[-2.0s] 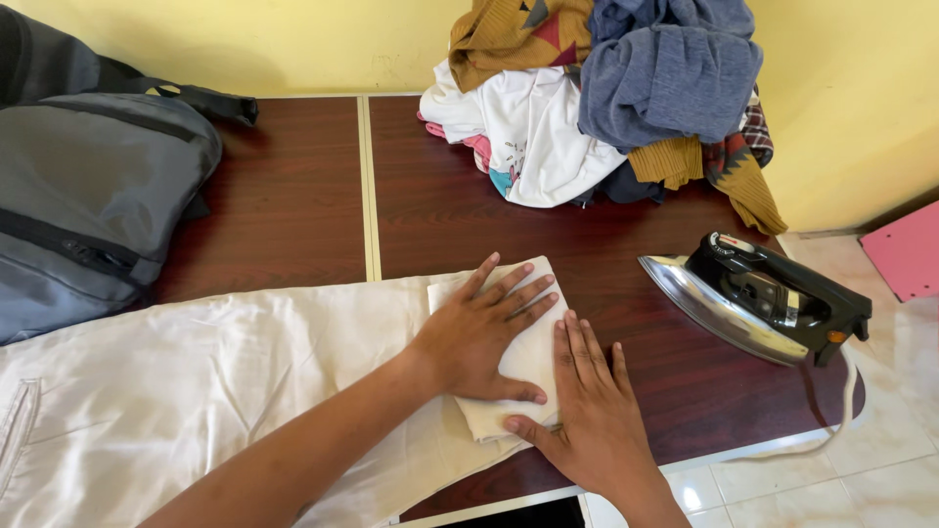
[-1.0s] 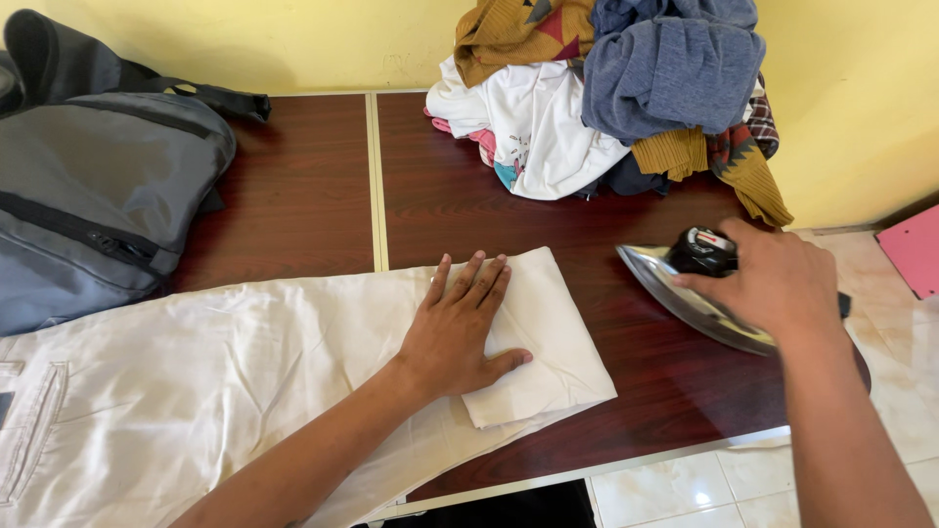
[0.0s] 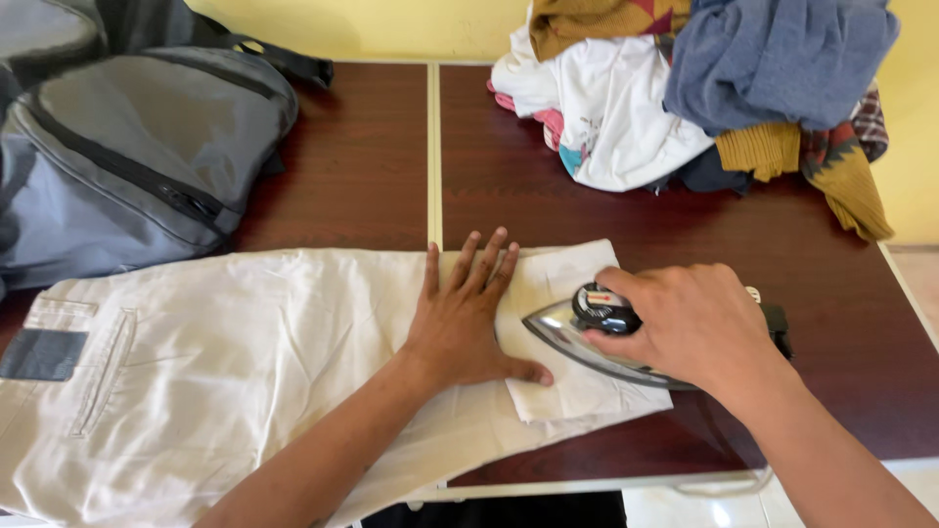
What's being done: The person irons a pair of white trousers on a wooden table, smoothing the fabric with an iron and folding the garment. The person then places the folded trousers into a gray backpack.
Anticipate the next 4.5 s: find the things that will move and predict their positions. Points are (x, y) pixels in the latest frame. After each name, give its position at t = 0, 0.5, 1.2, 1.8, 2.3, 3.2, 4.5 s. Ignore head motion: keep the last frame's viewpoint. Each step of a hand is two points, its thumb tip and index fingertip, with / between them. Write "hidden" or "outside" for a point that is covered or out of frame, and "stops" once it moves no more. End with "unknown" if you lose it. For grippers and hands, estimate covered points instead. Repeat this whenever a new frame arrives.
black and chrome iron: (653, 334) (649, 332) (607, 310) (631, 298) (679, 307) (672, 322) (684, 329)
left hand: (550, 386)/(506, 244) (546, 389)/(505, 247) (520, 396)/(496, 255) (520, 398)/(496, 256) (553, 340)/(543, 252) (565, 373)/(550, 258) (579, 355)/(547, 238)
right hand: (580, 332)/(604, 280) (593, 345)/(608, 286) (556, 334)/(566, 280) (581, 313)/(600, 264) (608, 306)/(646, 265) (610, 304)/(650, 274) (620, 296)/(678, 283)

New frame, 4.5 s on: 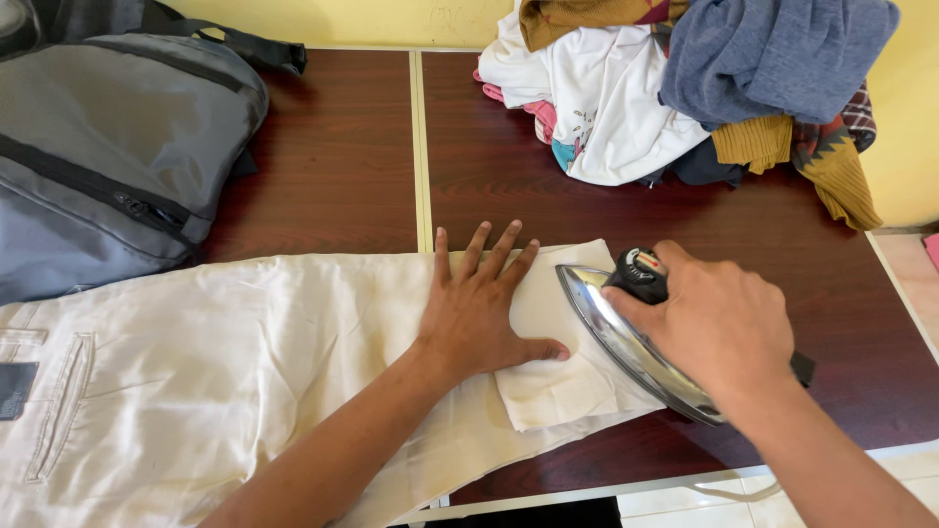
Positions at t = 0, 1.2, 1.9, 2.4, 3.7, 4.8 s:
black and chrome iron: (675, 334) (722, 352) (707, 381) (649, 374) (646, 358) (608, 354)
left hand: (567, 359)/(531, 238) (562, 383)/(558, 274) (563, 428)/(558, 291) (563, 437)/(557, 286) (552, 440)/(508, 290) (538, 413)/(478, 265)
right hand: (607, 298)/(665, 283) (653, 365)/(665, 307) (654, 409)/(654, 346) (584, 393)/(599, 335) (565, 355)/(613, 311) (534, 344)/(577, 292)

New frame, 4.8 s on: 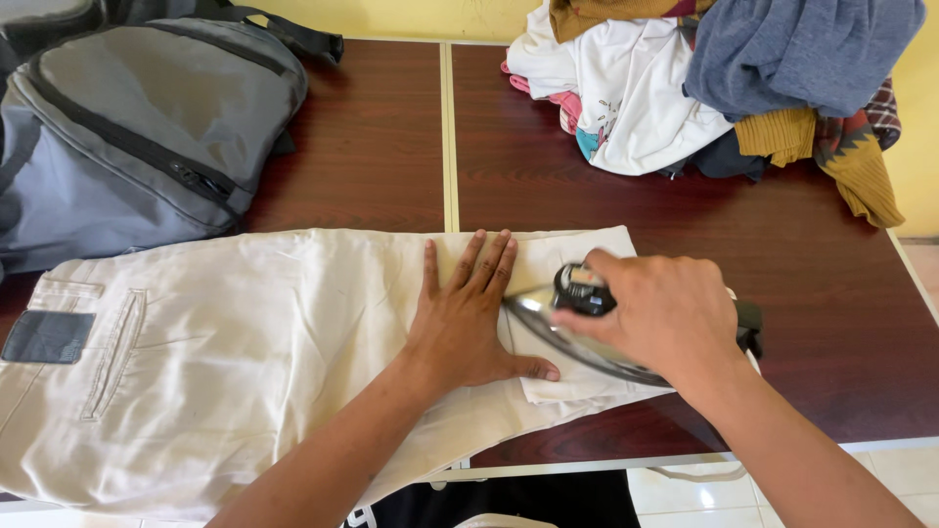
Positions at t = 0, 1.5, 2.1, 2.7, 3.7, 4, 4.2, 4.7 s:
white trousers: (323, 355) (323, 355) (415, 329) (405, 338) (396, 329) stops
black and chrome iron: (631, 323) (846, 295) stops
left hand: (557, 383)/(504, 238) (649, 359)/(622, 251) (640, 346)/(621, 262) (518, 204)/(528, 193) (578, 288)/(594, 231) (577, 272)/(595, 226) (613, 277)/(630, 225) (625, 304)/(631, 227)
right hand: (557, 314)/(601, 266) (757, 313)/(814, 298) (739, 304)/(775, 282) (532, 338)/(544, 309) (539, 396)/(569, 312) (559, 392)/(597, 311) (567, 380)/(622, 307) (624, 374)/(668, 321)

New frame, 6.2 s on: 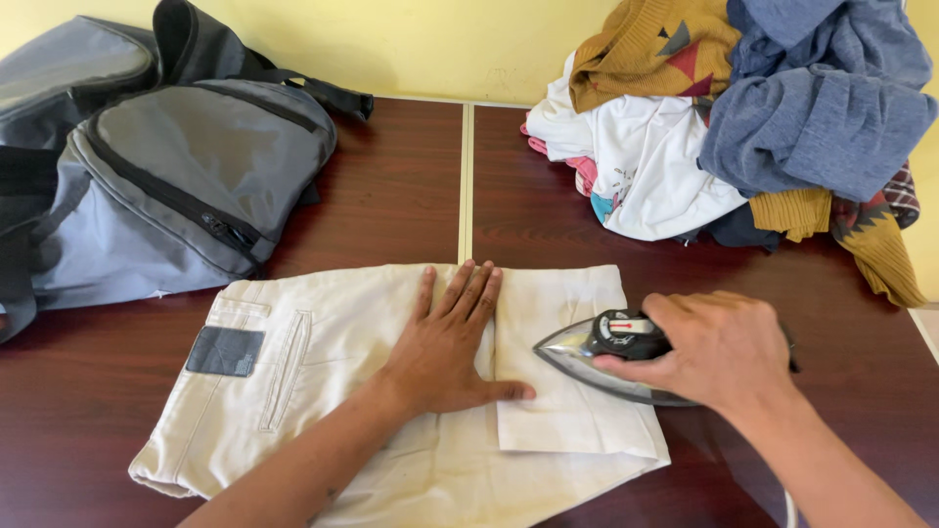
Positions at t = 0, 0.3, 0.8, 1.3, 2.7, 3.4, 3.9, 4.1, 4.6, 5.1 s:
black and chrome iron: (660, 356) (639, 316) (623, 295) (640, 301) (616, 335) (610, 341) (616, 348) (626, 347) (632, 351) (704, 339)
left hand: (532, 395)/(488, 270) (516, 348)/(483, 258) (515, 357)/(486, 263) (513, 341)/(507, 278) (513, 439)/(514, 290) (511, 441)/(512, 290) (516, 444)/(515, 291) (525, 419)/(514, 290) (526, 395)/(514, 286) (528, 387)/(532, 312)
right hand: (594, 354)/(664, 324) (568, 317)/(642, 296) (562, 293)/(625, 271) (573, 293)/(610, 259) (554, 339)/(584, 319) (557, 357)/(586, 338) (574, 356)/(601, 341) (583, 361)/(613, 344) (583, 353)/(614, 336) (650, 327)/(679, 314)

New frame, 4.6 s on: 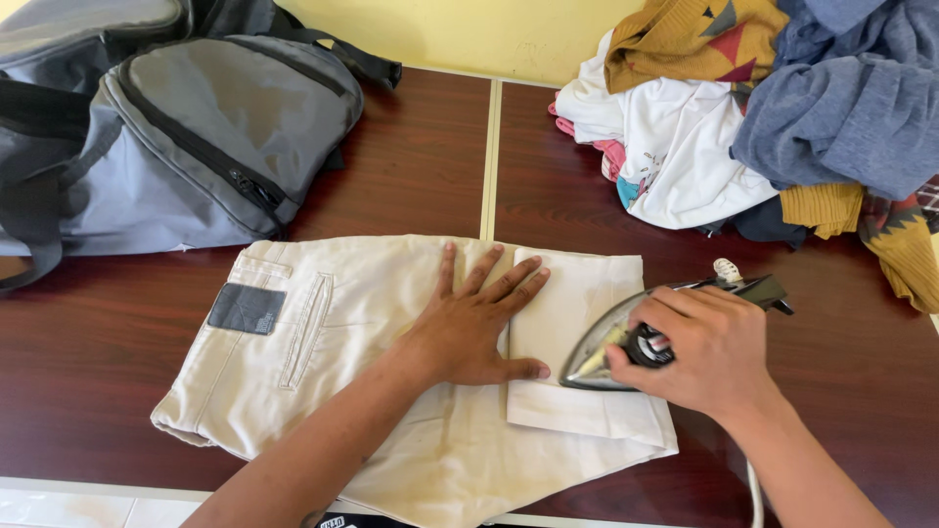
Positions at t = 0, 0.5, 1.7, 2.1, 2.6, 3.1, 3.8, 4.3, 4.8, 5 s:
white trousers: (423, 362) (423, 362) (416, 350) (427, 330) (420, 323) (434, 321) (432, 330) (435, 333) (438, 328) (435, 319)
black and chrome iron: (668, 337) (737, 329) (759, 329) stops
left hand: (546, 377)/(539, 267) (549, 369)/(557, 294) (431, 453)/(427, 438) (450, 363)/(430, 353) (449, 318)/(423, 318) (520, 387)/(538, 341) (462, 355)/(481, 289) (330, 398)/(306, 387) (284, 347)/(265, 330) (359, 382)/(386, 330)
right hand: (609, 338)/(642, 323) (676, 317)/(708, 306) (532, 492)/(546, 422) (571, 415)/(579, 408) (563, 373)/(584, 377) (571, 373)/(593, 374) (457, 407)/(465, 322) (458, 417)/(448, 331) (452, 400)/(451, 322) (455, 387)/(461, 313)

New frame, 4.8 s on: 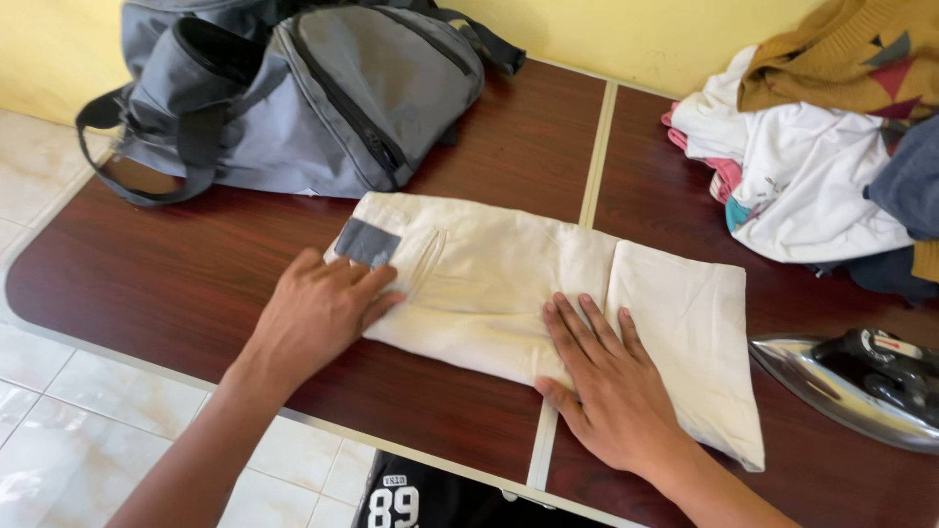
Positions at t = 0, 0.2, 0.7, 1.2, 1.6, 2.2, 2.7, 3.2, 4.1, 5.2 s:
white trousers: (536, 311) (536, 302) (536, 302) (546, 296) (494, 276) (473, 273) (478, 277) (569, 326) (615, 321) (615, 321)
black and chrome iron: (863, 381) (863, 381) (863, 381) (863, 381) (863, 381) (863, 381) (863, 381) (863, 381) (863, 381) (791, 383)
left hand: (398, 295)/(383, 276) (459, 343)/(494, 300) (598, 414)/(594, 357) (593, 392)/(597, 360) (555, 413)/(583, 381) (446, 270)/(455, 257) (497, 374)/(526, 329) (549, 418)/(584, 382) (642, 420)/(665, 329) (637, 401)/(631, 280)
right hand: (541, 382)/(553, 307) (542, 371)/(562, 302) (715, 403)/(782, 382) (716, 389)/(757, 345) (536, 392)/(579, 284) (562, 385)/(537, 328) (581, 397)/(549, 337) (626, 462)/(631, 414) (834, 388)/(911, 314) (723, 363)/(790, 346)

